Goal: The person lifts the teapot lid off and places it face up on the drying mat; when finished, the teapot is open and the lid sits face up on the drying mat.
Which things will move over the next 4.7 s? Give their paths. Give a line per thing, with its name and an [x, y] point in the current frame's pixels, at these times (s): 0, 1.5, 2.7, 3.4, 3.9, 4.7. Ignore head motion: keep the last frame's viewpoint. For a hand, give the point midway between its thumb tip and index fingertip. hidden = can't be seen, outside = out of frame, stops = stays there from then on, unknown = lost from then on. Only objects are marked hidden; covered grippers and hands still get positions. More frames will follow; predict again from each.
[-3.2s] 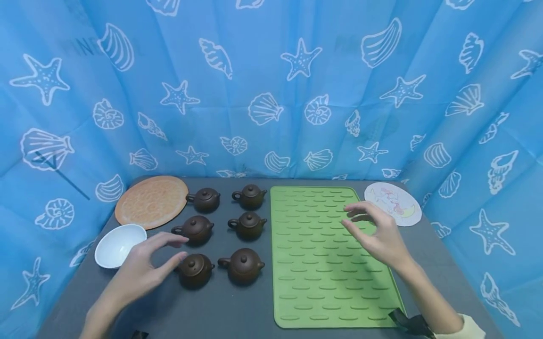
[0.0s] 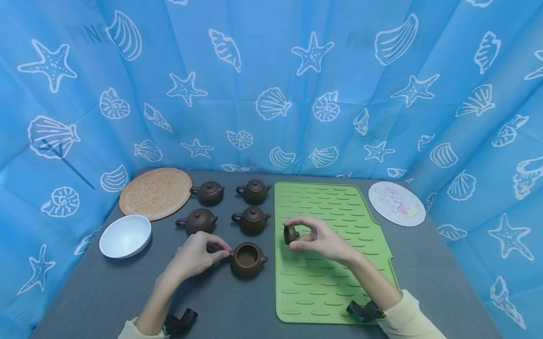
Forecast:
brown clay teapot lid: [290, 234] [288, 249] stops
brown clay teapot lid: [253, 214] [253, 214] [251, 215] [251, 214] [259, 207] [299, 208]
left hand: [233, 252] [233, 252] [239, 215] stops
right hand: [293, 235] [291, 238] [258, 213] [256, 213] [266, 206] [303, 205]

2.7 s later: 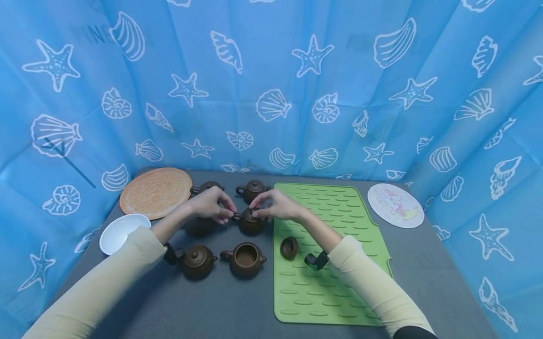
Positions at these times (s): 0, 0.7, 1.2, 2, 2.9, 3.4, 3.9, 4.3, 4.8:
brown clay teapot lid: [250, 215] [251, 214] [259, 207] [298, 208] [315, 247] [313, 249] [314, 247] [313, 248] [320, 244]
left hand: [239, 214] [240, 215] [240, 216] [240, 215] [240, 215] [240, 215] [240, 209] [241, 203] [240, 192]
right hand: [257, 212] [256, 213] [266, 206] [303, 205] [318, 247] [316, 251] [314, 251] [316, 244] [304, 209]

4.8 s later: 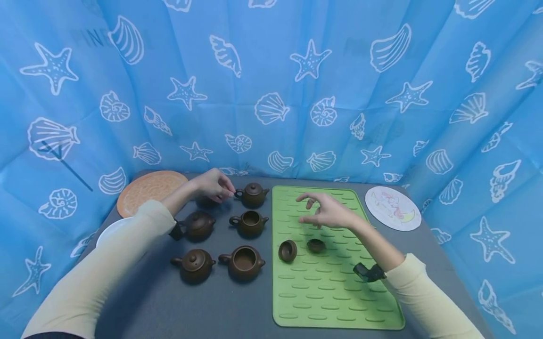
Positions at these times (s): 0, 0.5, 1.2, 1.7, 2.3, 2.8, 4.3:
brown clay teapot lid: [253, 188] [253, 188] [252, 188] [255, 186] [277, 189] [306, 203] [337, 251]
right hand: [303, 211] [269, 187] [257, 187] [259, 185] [284, 186] [311, 198] [341, 252]

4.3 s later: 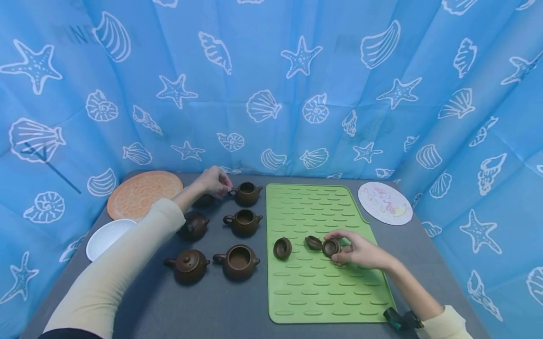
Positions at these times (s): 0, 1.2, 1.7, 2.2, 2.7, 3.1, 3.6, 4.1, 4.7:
left hand: [236, 189] [236, 189] [234, 189] [231, 186] [217, 179] [200, 179] [188, 185] [187, 190] [188, 190]
right hand: [335, 248] [317, 240] [314, 241] [310, 249] [306, 249] [304, 238] [272, 209] [226, 185] [206, 185]

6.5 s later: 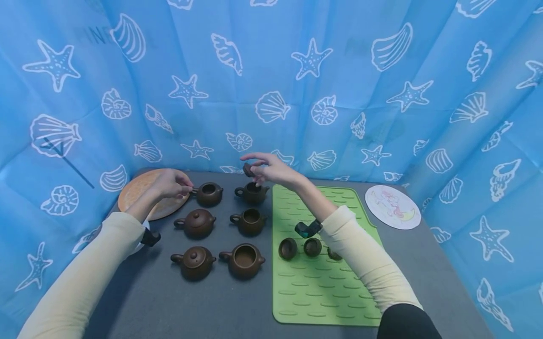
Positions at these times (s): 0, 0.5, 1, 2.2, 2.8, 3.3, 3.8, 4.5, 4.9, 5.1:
small brown clay teapot lid: [249, 169] [278, 189] [287, 218] stops
left hand: [197, 189] [197, 189] [197, 189] [197, 189] [196, 188] [194, 196] [189, 215] [188, 219] stops
right hand: [252, 164] [280, 192] [291, 218] [290, 223] [288, 206] [258, 201] [221, 203] [202, 216] [200, 214] [203, 211]

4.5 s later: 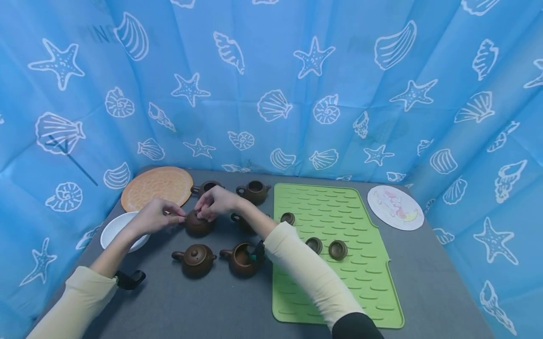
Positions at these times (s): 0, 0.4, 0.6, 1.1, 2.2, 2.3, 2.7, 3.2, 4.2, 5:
brown clay teapot lid: [198, 217] [198, 215] [200, 213] [227, 197] [290, 192] [294, 192] [305, 200] [313, 214] [311, 221] [311, 221]
right hand: [203, 214] [202, 212] [205, 209] [235, 196] [296, 189] [299, 190] [310, 198] [316, 213] [311, 223] [319, 210]

